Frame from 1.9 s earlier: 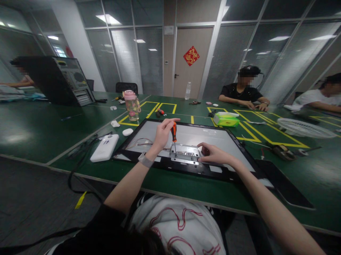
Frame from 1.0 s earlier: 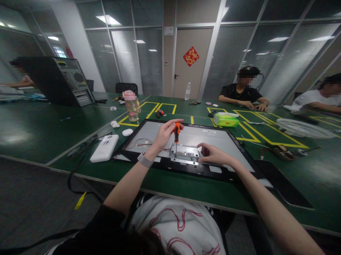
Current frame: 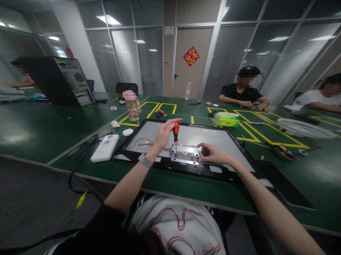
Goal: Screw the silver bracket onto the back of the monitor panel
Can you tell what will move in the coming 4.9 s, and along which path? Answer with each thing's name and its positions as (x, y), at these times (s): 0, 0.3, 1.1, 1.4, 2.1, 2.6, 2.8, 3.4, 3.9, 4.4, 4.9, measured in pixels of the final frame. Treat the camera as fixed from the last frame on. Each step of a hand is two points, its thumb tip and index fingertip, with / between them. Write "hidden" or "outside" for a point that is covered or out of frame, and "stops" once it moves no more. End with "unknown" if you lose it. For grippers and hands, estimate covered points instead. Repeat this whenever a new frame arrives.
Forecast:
left hand: (175, 123)/(181, 120) (181, 126)/(182, 123) (179, 125)/(183, 122) (182, 127)/(184, 124) (186, 133)/(186, 126) (182, 129)/(185, 127) (182, 129)/(185, 127) (185, 133)/(187, 124) (186, 133)/(187, 127) (184, 128)/(186, 126) (181, 128)/(185, 124)

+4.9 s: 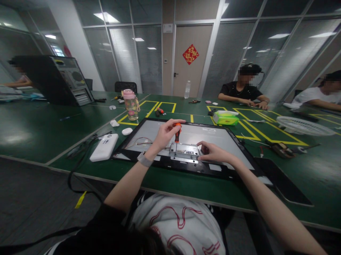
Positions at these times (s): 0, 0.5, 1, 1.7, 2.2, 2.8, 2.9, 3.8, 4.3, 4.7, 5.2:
orange and black screwdriver: (177, 137) (177, 132) (187, 140) (189, 141) (190, 141) (191, 141) (192, 140) (190, 141) stops
left hand: (181, 127)/(184, 123) (182, 131)/(183, 119) (188, 133)/(187, 121) (191, 136)/(190, 124) (189, 133)/(193, 124) (194, 133)/(197, 127) (192, 132)/(197, 124) (188, 131)/(193, 125) (185, 128)/(190, 122) stops

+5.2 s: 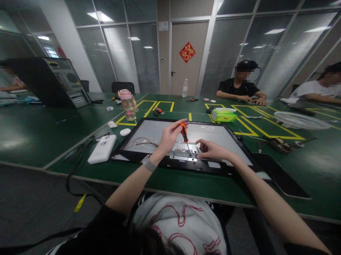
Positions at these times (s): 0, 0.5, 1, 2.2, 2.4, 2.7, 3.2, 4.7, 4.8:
left hand: (183, 126)/(188, 121) (185, 128)/(188, 125) (190, 132)/(190, 127) (191, 136)/(194, 128) (190, 138)/(197, 130) (191, 139)/(194, 131) (191, 138)/(190, 129) (191, 133)/(194, 129) (189, 132)/(192, 129)

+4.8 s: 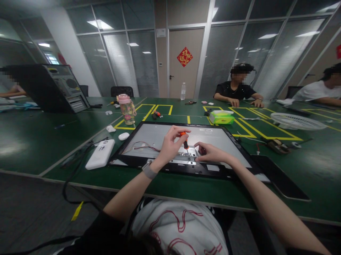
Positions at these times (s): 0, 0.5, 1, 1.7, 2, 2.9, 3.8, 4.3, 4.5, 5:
left hand: (187, 135)/(190, 132) (183, 132)/(188, 128) (187, 137)/(187, 131) (181, 131)/(187, 125) (179, 130)/(185, 125) (181, 131)/(185, 127) (184, 134)/(186, 129) (183, 134)/(187, 125) stops

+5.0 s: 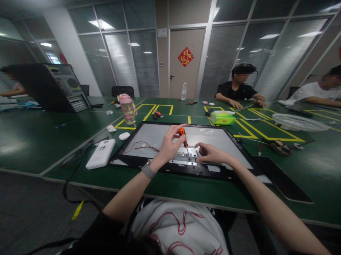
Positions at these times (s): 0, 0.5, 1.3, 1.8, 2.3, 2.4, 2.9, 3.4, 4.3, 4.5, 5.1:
orange and black screwdriver: (185, 142) (181, 138) (176, 136) (171, 135) (160, 131) (160, 130) (162, 132) (169, 135) (170, 137) stops
left hand: (186, 136)/(188, 127) (182, 132)/(176, 119) (180, 133)/(178, 125) (174, 128)/(171, 120) (159, 120)/(154, 114) (160, 121)/(154, 114) (162, 121)/(156, 114) (172, 126)/(169, 120) (174, 128)/(171, 121) (174, 128)/(172, 121) (177, 130)/(174, 122)
right hand: (196, 161)/(195, 150) (196, 161)/(195, 150) (196, 161)/(195, 150) (197, 160)/(194, 148) (176, 157)/(172, 158) (175, 156)/(173, 160) (173, 158)/(175, 160) (175, 158)/(176, 161) (175, 158)/(177, 161) (174, 159)/(177, 161) (176, 156)/(179, 159)

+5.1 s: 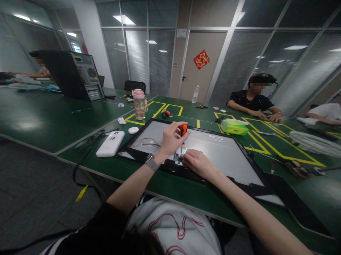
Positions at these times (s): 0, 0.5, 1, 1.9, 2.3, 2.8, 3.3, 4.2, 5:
left hand: (189, 133)/(187, 124) (190, 134)/(189, 126) (194, 138)/(194, 129) (185, 127)/(188, 126) (185, 125)/(187, 125) (187, 129)/(190, 124) (183, 125)/(189, 123) (180, 125)/(187, 123) (184, 127)/(187, 121)
right hand: (183, 158)/(186, 162) (182, 159)/(186, 161) (183, 159)/(186, 161) (201, 166)/(199, 153) stops

